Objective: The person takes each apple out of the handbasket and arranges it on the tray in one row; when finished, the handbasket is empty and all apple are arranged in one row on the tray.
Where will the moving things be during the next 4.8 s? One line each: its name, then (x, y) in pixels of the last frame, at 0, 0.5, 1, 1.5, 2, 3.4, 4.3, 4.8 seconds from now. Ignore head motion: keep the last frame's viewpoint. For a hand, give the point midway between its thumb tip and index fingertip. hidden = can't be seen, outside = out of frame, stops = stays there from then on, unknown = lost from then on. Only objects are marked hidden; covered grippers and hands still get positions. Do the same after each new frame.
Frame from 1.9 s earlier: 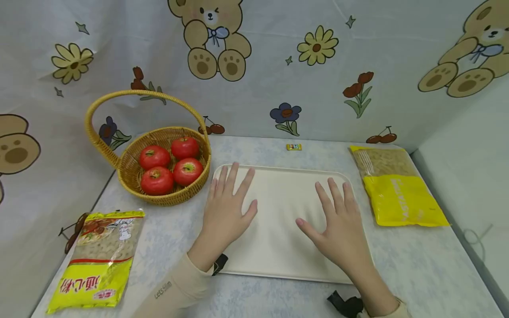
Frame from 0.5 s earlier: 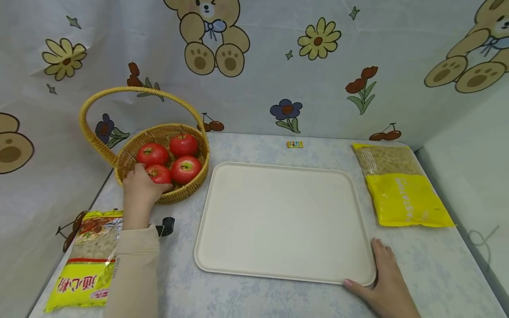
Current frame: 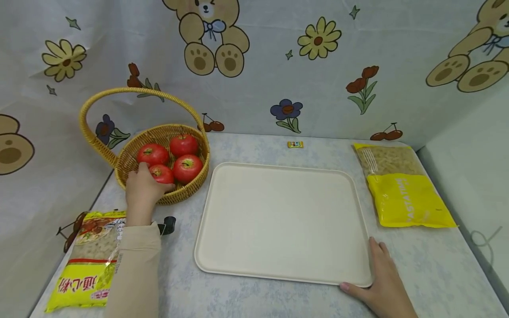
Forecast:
red apple: (158, 178) (156, 175) (187, 169) (300, 192) (344, 202) (357, 205) (352, 205) (352, 205)
left hand: (162, 176) (157, 173) (192, 167) (305, 191) (351, 203) (366, 206) (270, 168) (190, 157)

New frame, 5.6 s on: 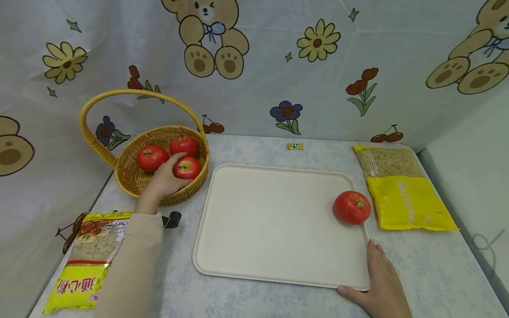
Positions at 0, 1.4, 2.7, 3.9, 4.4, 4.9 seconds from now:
red apple: (187, 170) (272, 184) (322, 199) stops
left hand: (191, 166) (281, 183) (331, 199) (258, 172) (173, 151) (153, 146)

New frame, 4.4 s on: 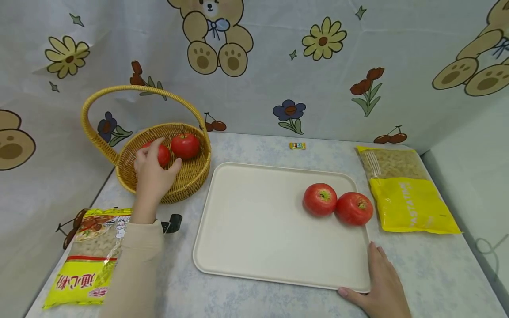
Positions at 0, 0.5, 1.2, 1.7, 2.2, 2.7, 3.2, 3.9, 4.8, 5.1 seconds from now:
red apple: (157, 155) (155, 154) (157, 154) (160, 151) (196, 154) (268, 185) (289, 191) stops
left hand: (174, 148) (155, 143) (159, 152) (162, 147) (203, 152) (275, 184) (296, 191) (295, 192) (266, 169) (213, 156)

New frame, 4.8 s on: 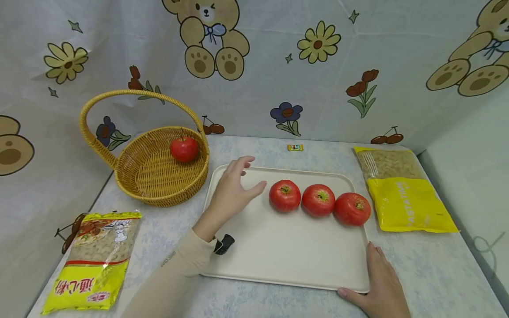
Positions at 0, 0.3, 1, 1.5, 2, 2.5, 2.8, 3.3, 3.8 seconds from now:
red apple: (185, 149) (185, 149) (184, 148) (184, 147) (186, 150) (182, 150) (195, 154) (246, 181) (254, 186)
left hand: (263, 170) (211, 158) (183, 145) (182, 143) (187, 149) (185, 146) (200, 149) (251, 178) (259, 184)

